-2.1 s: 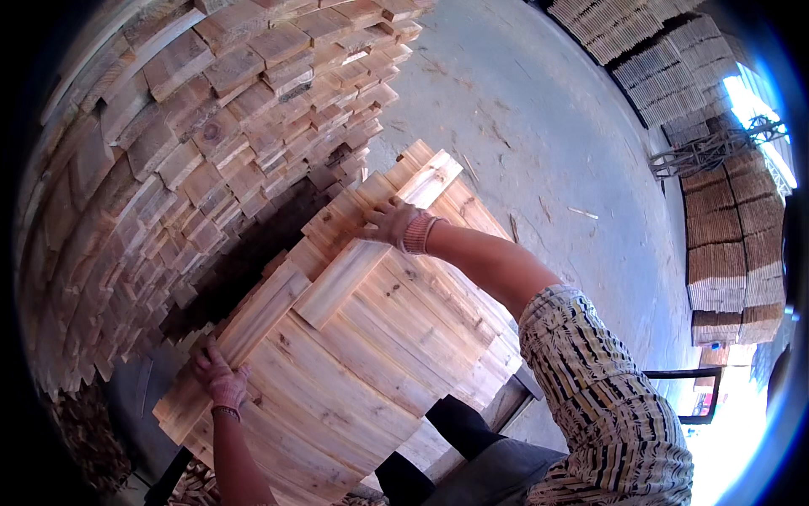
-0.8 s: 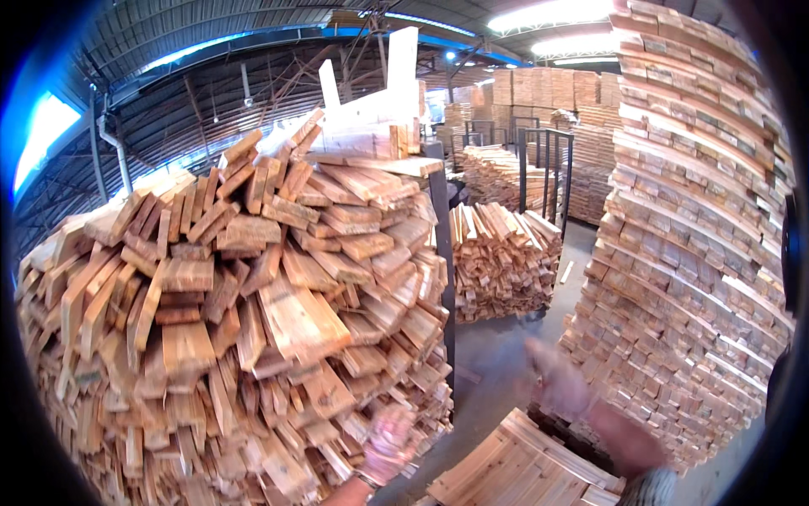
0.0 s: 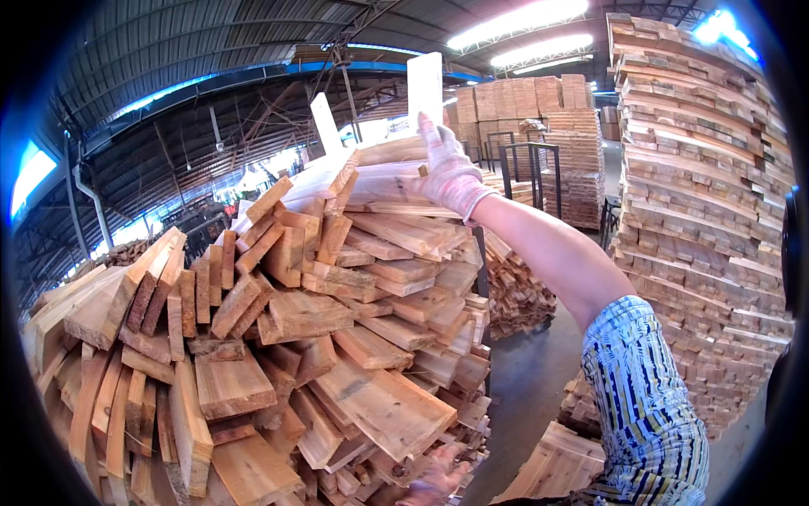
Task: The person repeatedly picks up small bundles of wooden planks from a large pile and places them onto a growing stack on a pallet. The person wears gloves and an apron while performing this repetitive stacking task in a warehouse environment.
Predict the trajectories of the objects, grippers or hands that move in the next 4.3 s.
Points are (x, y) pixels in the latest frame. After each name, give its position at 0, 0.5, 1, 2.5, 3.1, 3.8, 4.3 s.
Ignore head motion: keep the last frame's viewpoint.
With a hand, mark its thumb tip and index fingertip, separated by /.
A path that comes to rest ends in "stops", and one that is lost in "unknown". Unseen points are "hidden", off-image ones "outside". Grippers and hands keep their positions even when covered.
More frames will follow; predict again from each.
wooden plank: (379, 187) (368, 202) (437, 281) (638, 436) (586, 481) (556, 496) outside
wooden plank: hidden hidden (444, 266) (655, 435) (596, 479) (572, 497) outside
wooden plank: hidden hidden (459, 242) (676, 428) (591, 498) outside outside
wooden plank: hidden hidden (459, 214) (684, 422) (600, 500) outside outside
left hand: (468, 466)/(460, 446) (467, 470)/(458, 448) (505, 464)/(519, 433) (656, 495)/(648, 452) outside (573, 505)/(566, 495) outside
right hand: (410, 184)/(420, 121) (399, 206)/(376, 178) (544, 295)/(507, 261) (660, 504)/(665, 446) outside/(619, 488) outside outside

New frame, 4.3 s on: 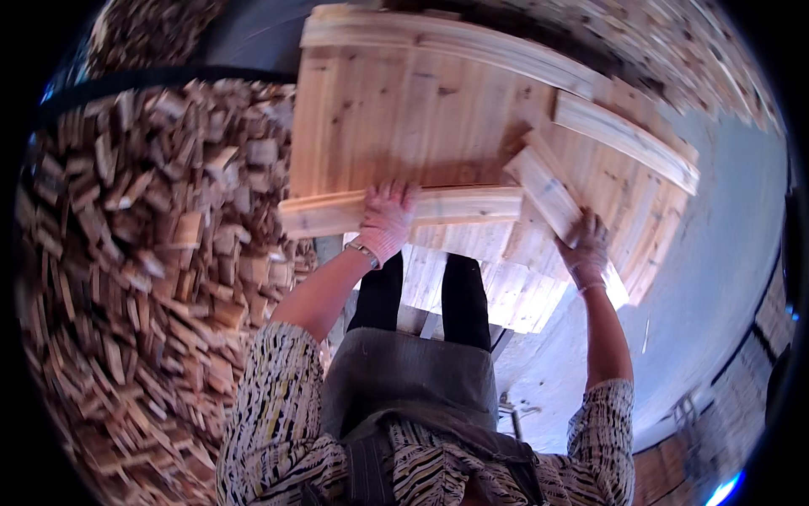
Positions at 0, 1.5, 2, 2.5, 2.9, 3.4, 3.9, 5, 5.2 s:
wooden plank: (402, 204) (419, 219) (411, 219) (416, 183) (400, 132) (367, 114) (305, 105) (238, 177) (238, 177)
wooden plank: (565, 228) (576, 275) (584, 273) stops
wooden plank: (571, 220) (598, 268) (618, 274) (615, 254) (499, 132) (411, 104) (319, 90) (271, 167) (271, 167)
left hand: (406, 210)/(410, 186) (394, 238)/(410, 199) (378, 233)/(396, 186) (419, 207)/(380, 159) (411, 158)/(368, 125) (382, 144)/(358, 113) (322, 127)/(303, 108) (328, 260)/(316, 233) (269, 310)/(246, 281)
right hand: (560, 240)/(586, 210) (581, 268)/(581, 257) (583, 259)/(582, 250) (540, 263)/(582, 227) (451, 157)/(503, 127) (413, 138)/(448, 108) (329, 128)/(365, 92) (444, 225)/(456, 198) (376, 237)/(380, 181)

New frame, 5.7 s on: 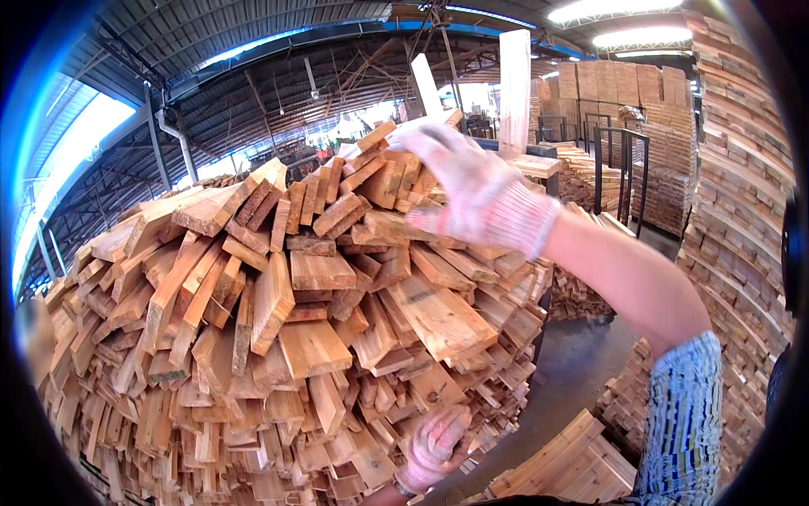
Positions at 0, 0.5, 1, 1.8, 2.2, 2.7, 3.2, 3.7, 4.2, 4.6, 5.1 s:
bundle of wooden planks: (373, 152) (363, 167) (367, 164) (487, 234) (513, 277) (565, 346) (620, 448) (616, 485) (627, 486) (581, 498) (573, 496)
wooden planks: hidden hidden hidden hidden hidden hidden hidden (632, 494) (647, 500) outside outside
left hand: (467, 438)/(469, 417) (452, 450)/(450, 432) (466, 452)/(463, 436) (365, 219)/(453, 172) (481, 303)/(505, 280) (590, 429)/(587, 399) (599, 500)/(606, 481) outside/(608, 494) (628, 490)/(632, 482) (594, 485)/(590, 484) outside/(577, 481)
right hand: (422, 205)/(417, 132) (407, 175)/(346, 169) (404, 179)/(360, 161) (627, 298)/(598, 302) (542, 233)/(535, 178) (604, 415)/(609, 336) (597, 502)/(645, 461) outside/(630, 491) outside/(630, 497) outside outside

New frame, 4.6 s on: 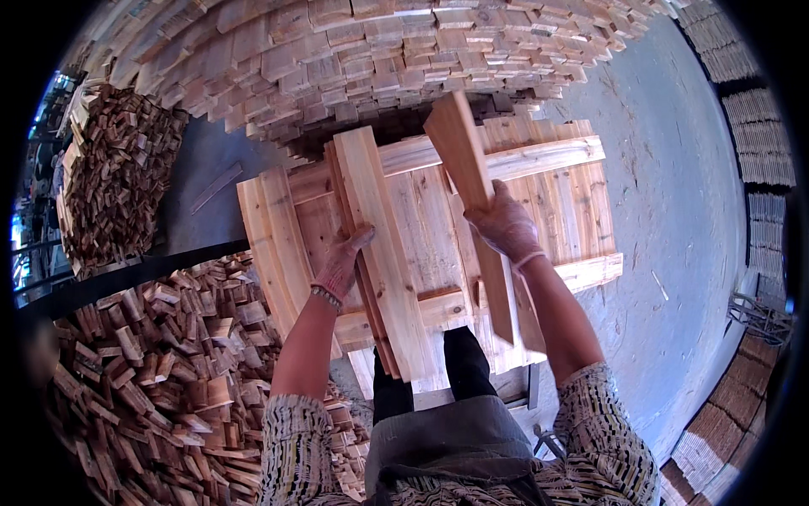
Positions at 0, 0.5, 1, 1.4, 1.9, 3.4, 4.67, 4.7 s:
bundle of wooden planks: (379, 253) (373, 250) (393, 244) (340, 254) (288, 277) (300, 279) stops
wooden planks: (480, 215) (458, 223) (446, 226) (444, 221) (383, 240) (424, 245) (439, 234) (439, 234)
left hand: (366, 231)/(365, 225) (405, 249)/(348, 237) (405, 246)/(365, 234) (359, 258)/(308, 240) (296, 272)/(255, 267) (281, 282)/(264, 271) (312, 307)/(282, 306) (319, 316)/(292, 312)
right hand: (470, 213)/(489, 191) (451, 221)/(470, 187) (433, 248)/(460, 209) (434, 245)/(461, 210) (379, 267)/(402, 234) (433, 275)/(447, 248) (452, 241)/(471, 212) (446, 250)/(463, 218)

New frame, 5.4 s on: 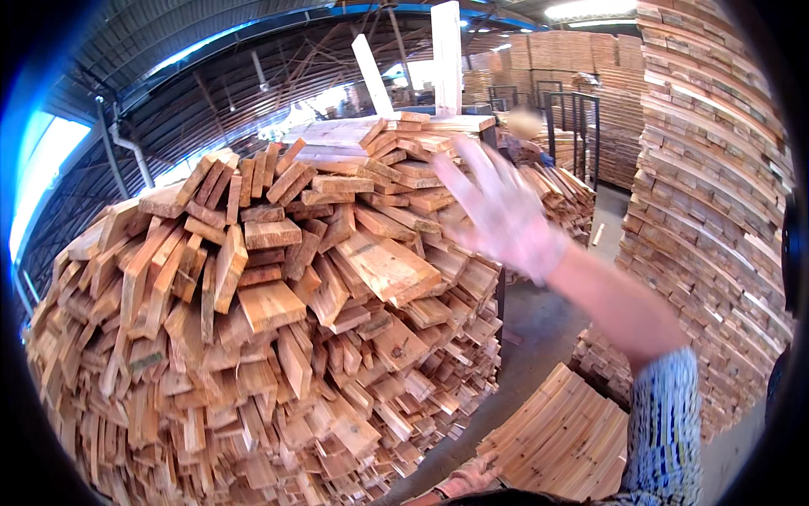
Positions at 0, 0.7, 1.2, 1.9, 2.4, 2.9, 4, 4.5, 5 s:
bundle of wooden planks: (348, 137) (346, 138) (436, 162) (505, 294) (578, 340) (553, 417) (610, 495) (609, 491) (589, 484)
wooden planks: hidden hidden (462, 130) (525, 282) (627, 332) (595, 430) (663, 502) stops
left hand: (499, 470)/(493, 456) (469, 445)/(465, 433) (455, 298)/(513, 267) (522, 360)/(516, 326) (552, 426)/(556, 410) (540, 453)/(544, 438) (622, 494)/(619, 494) (624, 500)/(620, 472) (605, 488)/(604, 462)
right hand: (455, 227)/(444, 163) (399, 146)/(366, 124) (545, 226)/(509, 131) (517, 334)/(544, 260) (571, 415)/(614, 371) (566, 454)/(594, 434) outside/(663, 504) outside outside

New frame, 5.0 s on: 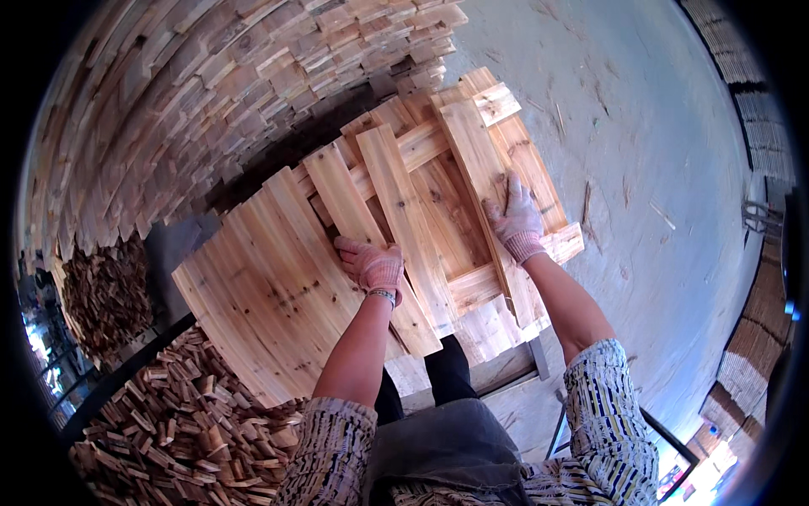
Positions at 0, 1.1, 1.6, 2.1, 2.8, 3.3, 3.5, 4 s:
bundle of wooden planks: (373, 253) (310, 285) (331, 282) (333, 242) stops
wooden planks: (493, 209) (450, 213) (491, 223) (518, 193) (429, 180) hidden hidden hidden
left hand: (388, 248)/(335, 242) (332, 286)/(283, 277) (350, 277)/(320, 266) (362, 341)/(356, 319) (344, 417)/(338, 398) (284, 465)/(277, 450) (253, 466)/(244, 448) (250, 452)/(242, 437)
right hand: (488, 202)/(517, 170) (438, 214)/(466, 177) (439, 217)/(465, 174) (507, 211)/(527, 168) (367, 325)/(359, 279) unknown

